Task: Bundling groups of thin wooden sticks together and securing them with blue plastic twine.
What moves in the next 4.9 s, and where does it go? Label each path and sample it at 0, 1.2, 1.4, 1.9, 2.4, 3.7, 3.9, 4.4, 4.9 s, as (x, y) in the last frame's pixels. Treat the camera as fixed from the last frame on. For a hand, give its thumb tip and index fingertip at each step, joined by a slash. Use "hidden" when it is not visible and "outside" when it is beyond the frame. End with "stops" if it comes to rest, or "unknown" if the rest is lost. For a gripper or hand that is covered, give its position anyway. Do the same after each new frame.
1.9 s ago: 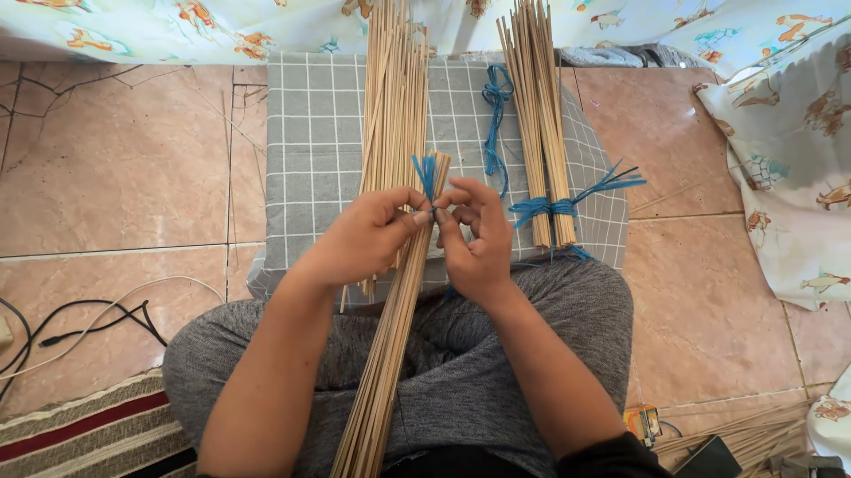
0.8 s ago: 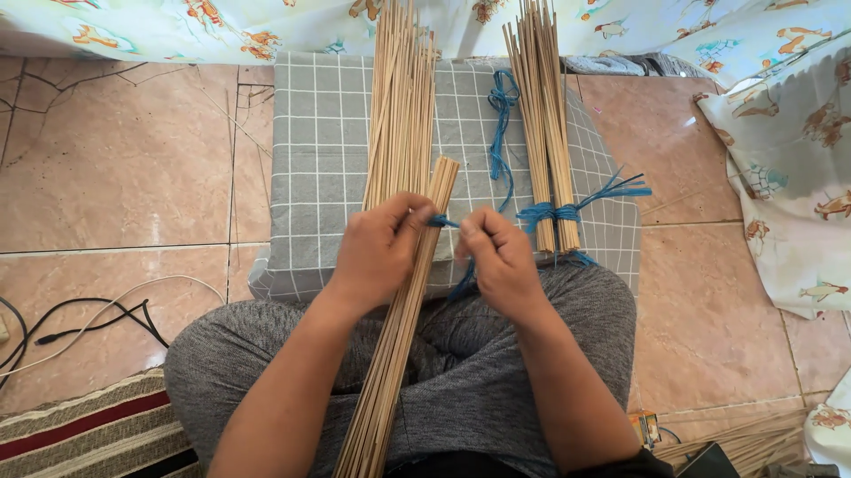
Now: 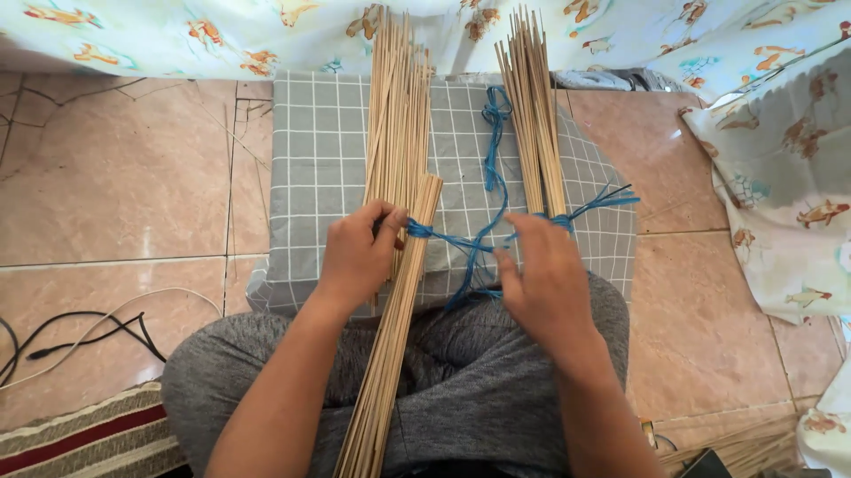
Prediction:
stick bundle tied with blue twine: (394, 332) (594, 141) (561, 132) (526, 135) (529, 132) (536, 143) stops
bunch of loose thin wooden sticks: (398, 149) (398, 149) (398, 149) (398, 149) (398, 149) (398, 149) (398, 149) (388, 167) (393, 164)
left hand: (402, 212)/(406, 230) (345, 179)/(349, 182) (351, 178)/(356, 184) (355, 206)/(349, 172) (355, 222)/(324, 151) (364, 180)/(350, 164) (360, 185)/(349, 185) (362, 198)/(354, 188) (359, 183)/(357, 172)
right hand: (503, 247)/(502, 218) (595, 238)/(609, 237) (555, 195)/(573, 195) (526, 178)/(551, 172) (530, 178)/(552, 175) (463, 221)/(472, 244) (440, 218)/(469, 237) (382, 227)/(415, 176) (406, 215)/(428, 170)

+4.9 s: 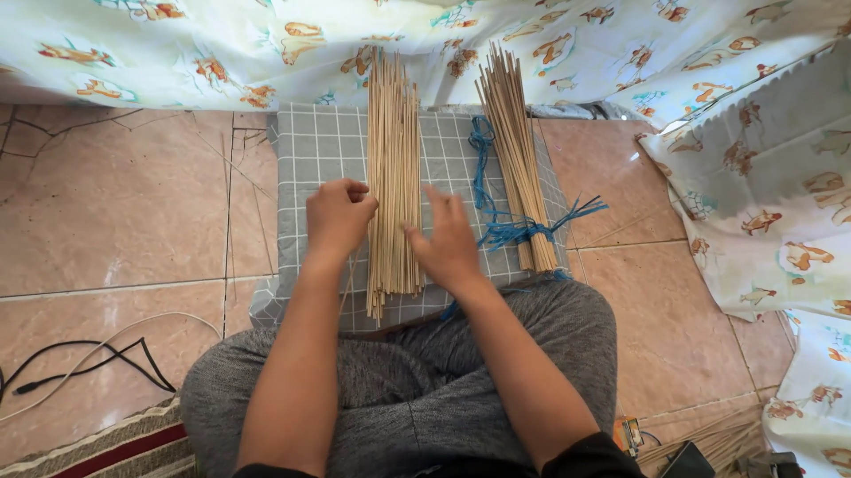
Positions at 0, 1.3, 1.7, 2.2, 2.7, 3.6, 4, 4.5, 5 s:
bunch of loose thin wooden sticks: (395, 183) (395, 183) (397, 180) (397, 180) (398, 178) (434, 192) (412, 182) (495, 125) (458, 154)
left hand: (363, 200)/(361, 191) (381, 209)/(362, 197) (369, 199)/(363, 199) (376, 190)/(362, 199) (371, 204)/(350, 201) (415, 210)/(395, 206) (448, 195)/(444, 202) (529, 126)/(514, 138) (490, 165)/(484, 177)
right hand: (408, 226)/(426, 186) (431, 210)/(436, 203) (396, 208)/(424, 192) (383, 212)/(419, 178) (383, 206)/(412, 176) (428, 219)/(424, 202) (420, 255)/(455, 181) (497, 208)/(531, 165) (422, 227)/(479, 154)

